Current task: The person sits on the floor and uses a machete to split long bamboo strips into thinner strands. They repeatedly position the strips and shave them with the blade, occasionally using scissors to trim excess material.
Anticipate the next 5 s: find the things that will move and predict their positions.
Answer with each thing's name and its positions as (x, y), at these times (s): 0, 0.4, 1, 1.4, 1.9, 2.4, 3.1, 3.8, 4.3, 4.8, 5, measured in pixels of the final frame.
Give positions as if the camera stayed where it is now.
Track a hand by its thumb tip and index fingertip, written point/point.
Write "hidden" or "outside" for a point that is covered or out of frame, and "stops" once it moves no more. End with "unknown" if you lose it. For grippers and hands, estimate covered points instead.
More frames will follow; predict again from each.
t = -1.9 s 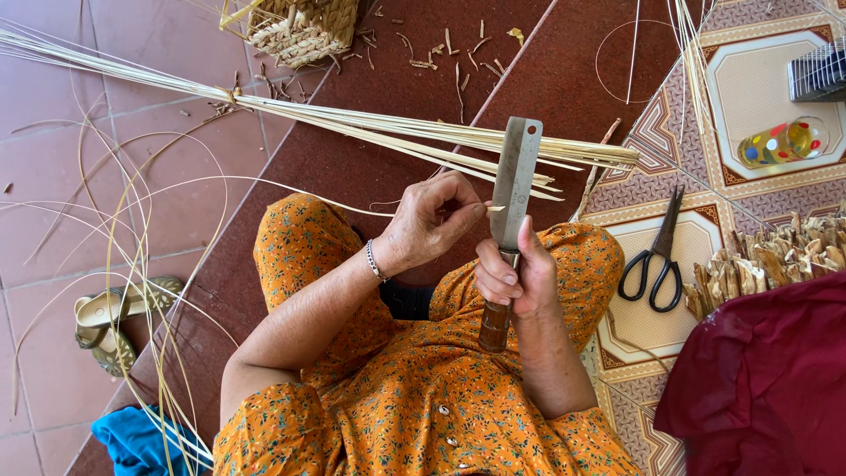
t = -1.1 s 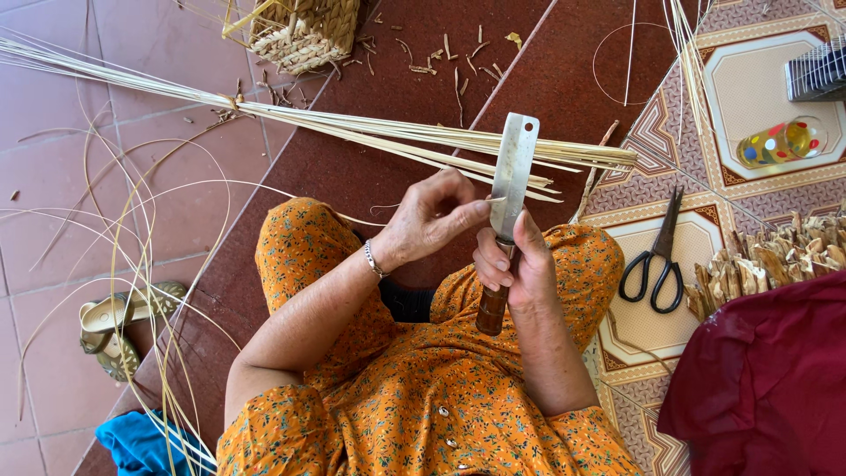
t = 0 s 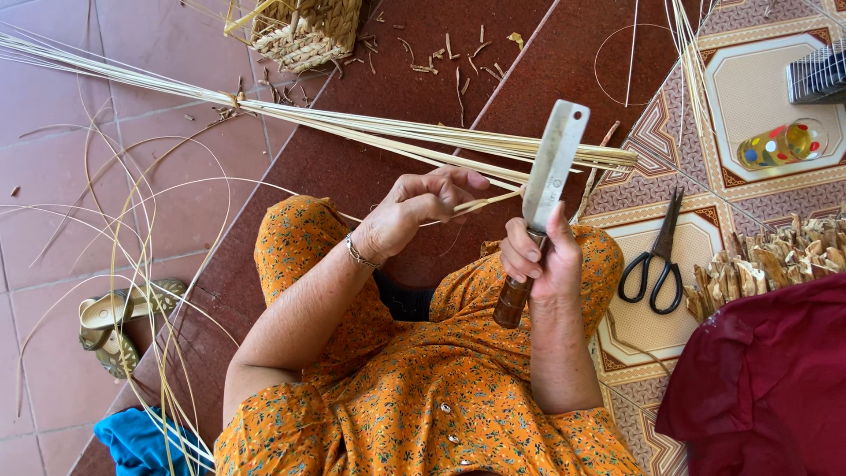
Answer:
wooden-handled machete knife: (539, 214) (539, 225) (534, 223) (527, 269) outside outside (617, 224) (562, 169) (592, 155) (593, 148) (622, 191)
long thin bamboo strip: (346, 217) (350, 216) (346, 220) (332, 218) (278, 260) (300, 274) (316, 242) (341, 207) (331, 201) (331, 184) (317, 183)
left hand: (447, 203)/(448, 213) (473, 210)/(471, 202) (474, 204)/(472, 191) (460, 248)/(457, 244) outside (428, 468)/(422, 440) (456, 315)/(450, 306) (460, 258)/(459, 252) (452, 226)/(448, 223) (440, 204)/(442, 200) (425, 180)/(427, 176)
right hand: (566, 208)/(521, 193) (567, 223)/(515, 191) (562, 218)/(507, 202) (559, 262)/(491, 248) outside outside (657, 230)/(593, 187) (590, 157)/(543, 137) (619, 140)/(580, 124) (621, 131)/(583, 114) (637, 181)/(570, 150)

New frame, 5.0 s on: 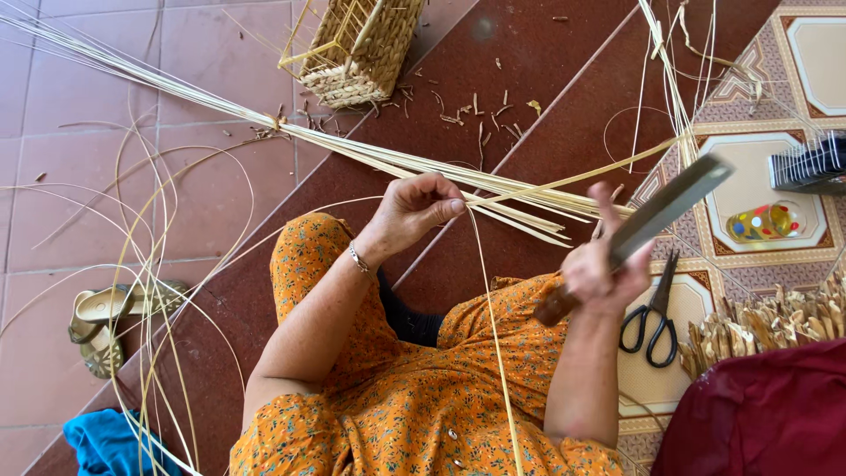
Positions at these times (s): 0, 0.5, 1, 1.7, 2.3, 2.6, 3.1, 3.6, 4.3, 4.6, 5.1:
wooden-handled machete knife: (632, 238) (483, 222) (488, 193) (496, 188) (496, 191) (500, 191) (504, 193) (470, 213) (434, 453) (490, 337) (467, 232)
long thin bamboo strip: (364, 200) (331, 190) (326, 205) (332, 204) (412, 199) (410, 201) (403, 171) (449, 191) (242, 337) (382, 338) (404, 278)
left hand: (460, 209)/(460, 206) (460, 206)/(442, 206) (438, 191)/(437, 189) (428, 195)/(426, 193) (417, 197)/(419, 196) (412, 198)/(414, 196) (405, 172)/(403, 173) (443, 197)/(431, 193) outside/(340, 460) (352, 333)/(341, 310) (379, 287)/(373, 274)
right hand: (645, 231)/(589, 199) (500, 214)/(465, 210) (503, 173)/(469, 174) (505, 166)/(479, 171) (500, 161)/(476, 167) (505, 162)/(483, 168) (516, 167)/(483, 166) (492, 205)/(452, 209) (478, 463)/(407, 463) (516, 356)/(440, 352) (500, 216)/(434, 207)

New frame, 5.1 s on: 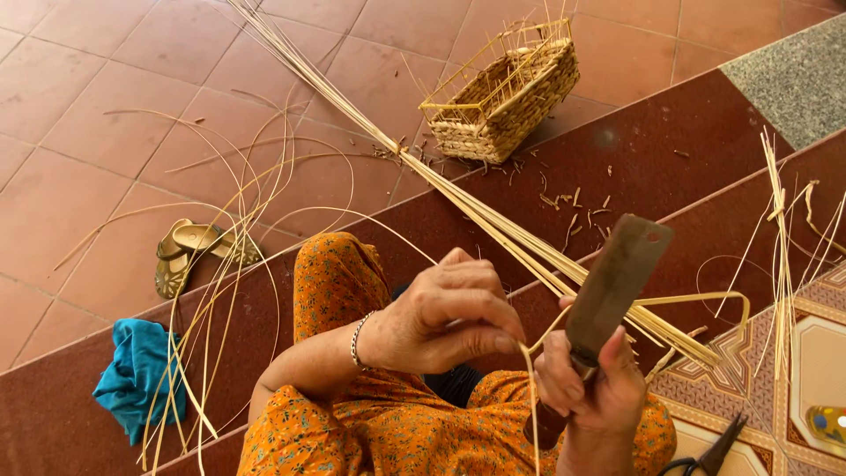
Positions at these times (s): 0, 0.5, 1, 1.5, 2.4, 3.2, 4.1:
wooden-handled machete knife: (590, 331) (598, 300) (609, 294) (607, 297) (532, 313) (549, 299) (564, 308)
long thin bamboo strip: (524, 349) (526, 313) (514, 292) (513, 287) (517, 288) (508, 284) (492, 281)
left hand: (513, 350)/(511, 336) (511, 314)/(508, 306) (505, 294)/(507, 287) (494, 284)/(498, 279) (508, 287)/(502, 281) (503, 279)/(503, 280) (494, 280)/(494, 280)
right hand: (629, 329)/(565, 295) (633, 295)/(583, 269) (637, 281)/(596, 263) (631, 285)/(598, 271) (550, 308)/(518, 281) (572, 281)/(534, 274) (581, 280)/(550, 277)

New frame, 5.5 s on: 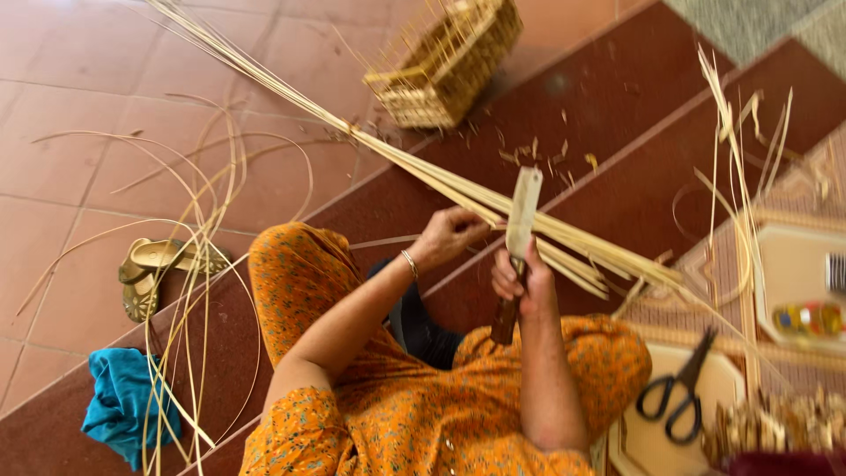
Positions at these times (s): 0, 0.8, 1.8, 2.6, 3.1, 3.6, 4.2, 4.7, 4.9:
wooden-handled machete knife: (516, 253) hidden (557, 282) (556, 245) (552, 241) (528, 274) (501, 259) (508, 255) (508, 259)
long thin bamboo strip: (492, 227) (585, 467) (489, 313) (483, 268) (464, 255) (468, 244) (464, 242) (464, 247) (462, 250)
left hand: (489, 226)/(487, 222) (438, 463)/(451, 428) (476, 313)/(477, 302) (461, 268)/(460, 259) (453, 260)/(455, 255) (457, 245)/(454, 241) (458, 244)/(458, 243) (457, 246)/(460, 246) (460, 247)/(463, 248)
right hand: (537, 234)/(507, 255) outside/(453, 445) (589, 276)/(531, 254) (581, 234)/(540, 217) (574, 226)/(541, 213) (545, 279)/(496, 242) (522, 238)/(482, 231) (525, 234)/(492, 227) (526, 236)/(495, 230)

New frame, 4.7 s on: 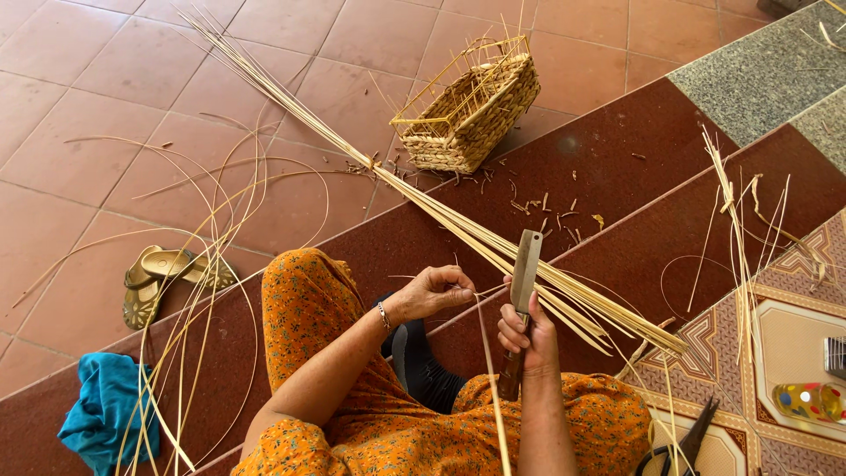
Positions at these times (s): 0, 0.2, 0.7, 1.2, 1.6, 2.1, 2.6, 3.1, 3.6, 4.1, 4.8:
wooden-handled machete knife: (520, 309) (519, 314) (527, 306) (529, 299) (533, 301) (537, 300) (552, 300) (495, 316) (481, 326) (491, 331) (478, 350)
long thin bamboo strip: (477, 296) (475, 298) (472, 288) (481, 288) (450, 278) (438, 262) (401, 255) (407, 313) (414, 408) (406, 463) (432, 447)
left hand: (472, 294)/(474, 295) (474, 296)/(477, 298) (472, 285)/(473, 285) (457, 281)/(459, 277) (459, 279)/(454, 275) (445, 247)/(440, 256) (390, 209)/(397, 226) (432, 286)/(436, 280) (412, 262)/(410, 280) (403, 197)/(398, 209) (427, 155)/(416, 170)
right hand: (539, 291)/(505, 279) (538, 293)/(507, 282) (542, 281)/(513, 272) (544, 275)/(518, 270) (547, 274)/(525, 271) (554, 275)/(530, 269) (575, 283)/(554, 274) (514, 301)/(481, 289) (489, 311)/(471, 305) (475, 322)/(505, 306) (464, 339)/(496, 339)

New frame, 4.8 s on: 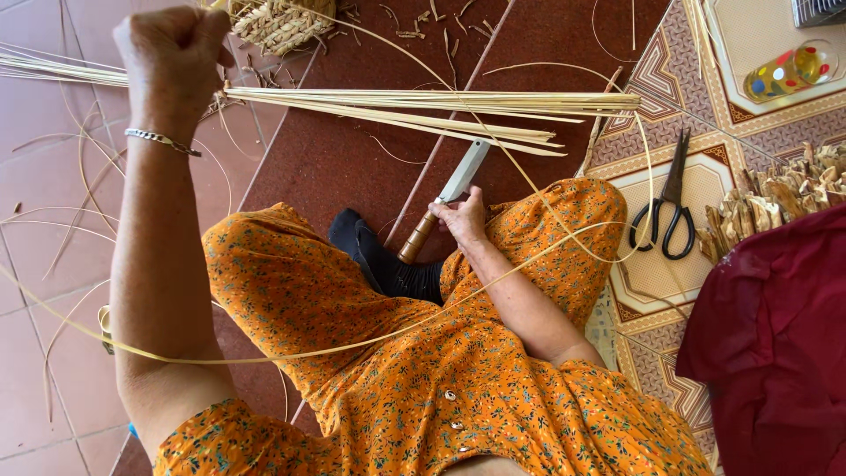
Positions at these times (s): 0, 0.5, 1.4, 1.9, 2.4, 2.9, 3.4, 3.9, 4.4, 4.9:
long thin bamboo strip: (443, 312) (453, 341) (506, 307) (429, 189) (466, 105) (461, 150) (450, 150) (446, 148) (445, 143) (433, 143)
left hand: (223, 14)/(228, 45) (121, 41)/(137, 58) (21, 244)/(42, 254) unknown
right hand: (425, 198)/(457, 177) (472, 296)/(464, 225) (689, 200)/(677, 189) outside/(829, 101) outside/(819, 63) (499, 139)/(482, 137) (502, 130)/(493, 121) (529, 123)/(524, 111) (538, 124)/(540, 116) (560, 125)/(543, 112)

